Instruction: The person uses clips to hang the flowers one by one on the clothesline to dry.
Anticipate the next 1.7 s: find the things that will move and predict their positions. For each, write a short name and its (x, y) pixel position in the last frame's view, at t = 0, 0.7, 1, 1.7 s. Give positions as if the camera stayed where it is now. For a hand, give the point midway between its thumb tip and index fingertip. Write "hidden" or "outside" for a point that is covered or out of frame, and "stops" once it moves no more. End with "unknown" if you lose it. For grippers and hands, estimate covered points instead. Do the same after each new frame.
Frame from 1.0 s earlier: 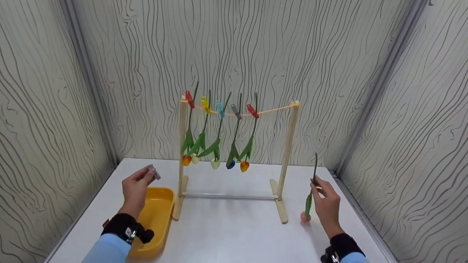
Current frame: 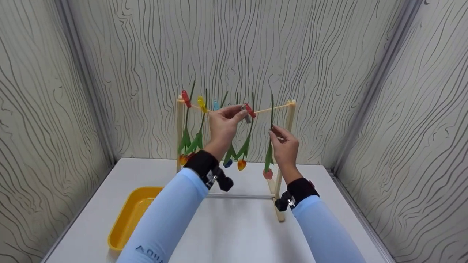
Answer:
gray clothespin: (246, 114) (263, 105) (263, 107) (265, 110)
pink artificial tulip: (271, 140) (267, 133) (265, 134) (262, 134)
left hand: (249, 115) (268, 106) (268, 108) (269, 112)

